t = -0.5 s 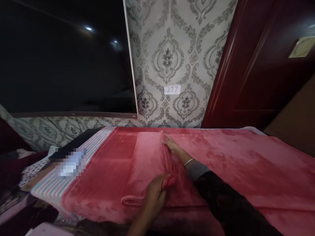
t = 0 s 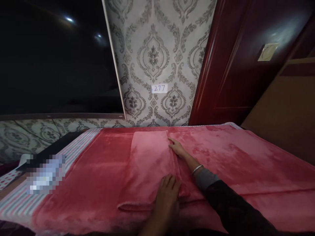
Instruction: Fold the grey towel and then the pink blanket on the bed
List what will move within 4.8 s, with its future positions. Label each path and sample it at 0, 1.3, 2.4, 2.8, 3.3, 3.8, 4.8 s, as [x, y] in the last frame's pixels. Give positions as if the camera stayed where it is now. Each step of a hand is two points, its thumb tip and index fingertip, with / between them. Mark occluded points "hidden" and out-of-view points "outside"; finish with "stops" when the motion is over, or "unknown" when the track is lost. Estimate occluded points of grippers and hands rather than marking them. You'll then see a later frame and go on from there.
left hand: [175, 202]/[182, 182] [155, 187]/[153, 174] [164, 196]/[162, 182] [157, 186]/[158, 185] [159, 198]/[162, 199] [161, 182]/[161, 185] [168, 131]/[165, 130]
right hand: [170, 145]/[166, 137] [187, 176]/[184, 161] [195, 182]/[187, 178] [196, 179]/[190, 178] [202, 192]/[192, 190] [201, 195]/[192, 193] [189, 194]/[183, 195]

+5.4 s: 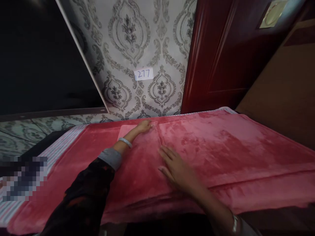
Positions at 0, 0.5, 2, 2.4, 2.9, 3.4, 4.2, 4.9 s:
pink fleece blanket: [194, 151] [186, 153] [192, 153] [193, 155] [192, 154] [192, 153] [189, 154] [188, 153]
left hand: [151, 125]/[151, 122] [135, 134]/[133, 129] [137, 182]/[141, 169] [143, 194]/[146, 190] [141, 204]/[149, 194] [140, 210]/[151, 199] [110, 182]/[111, 171] [121, 148]/[125, 147]
right hand: [160, 166]/[157, 151] [145, 135]/[149, 127] [171, 181]/[165, 170] [179, 186]/[171, 184] [176, 190]/[171, 186] [151, 175]/[150, 158] [157, 204]/[147, 183] [153, 197]/[145, 181]

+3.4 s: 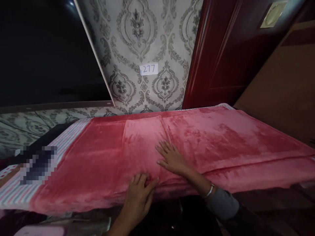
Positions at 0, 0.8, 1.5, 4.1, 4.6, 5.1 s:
pink fleece blanket: [194, 141] [192, 142] [190, 142] [172, 135] [175, 135] [171, 139]
left hand: [150, 189]/[159, 180] [121, 166]/[119, 159] [128, 138]/[131, 138] [163, 132]/[161, 126] [166, 138]/[165, 131] [159, 124]/[164, 125]
right hand: [157, 162]/[155, 148] [163, 186]/[154, 168] [160, 180]/[152, 167] [264, 145]/[264, 144] [292, 135]/[286, 136] unknown

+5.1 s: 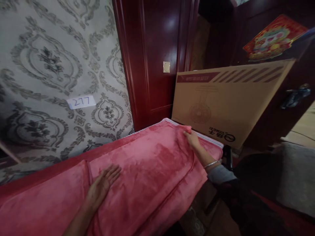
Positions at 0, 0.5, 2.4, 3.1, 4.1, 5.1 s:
pink fleece blanket: [126, 180] [112, 199] [114, 195] [113, 201] [116, 195] [107, 198]
left hand: [105, 169]/[113, 166] [108, 171]/[110, 170] [108, 151]/[107, 151] [111, 153]/[109, 157] [126, 155]/[124, 146] [129, 155]/[122, 149]

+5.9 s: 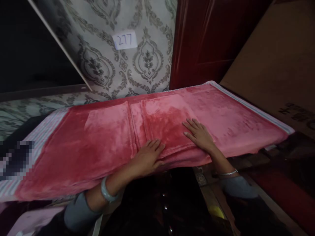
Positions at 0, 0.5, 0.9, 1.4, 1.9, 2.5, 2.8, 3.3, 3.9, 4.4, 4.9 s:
pink fleece blanket: [143, 128] [141, 134] [141, 134] [139, 136] [141, 137] [137, 139] [128, 139] [134, 139] [112, 144] [165, 125] [170, 123]
left hand: [165, 163]/[166, 146] [142, 159]/[136, 144] [143, 162]/[139, 147] [140, 165]/[141, 149] [139, 162]/[141, 152] [146, 166]/[145, 151] [106, 166]/[112, 152] [83, 150]/[88, 148] [102, 128]/[105, 119] [135, 126]/[133, 122] [148, 125]/[148, 122]
right hand: [184, 133]/[182, 123] [185, 133]/[183, 124] [185, 132]/[183, 124] [137, 116]/[136, 108] [131, 114]/[127, 109] [124, 126]/[126, 117] [117, 141]/[119, 127] [119, 151]/[119, 138] unknown

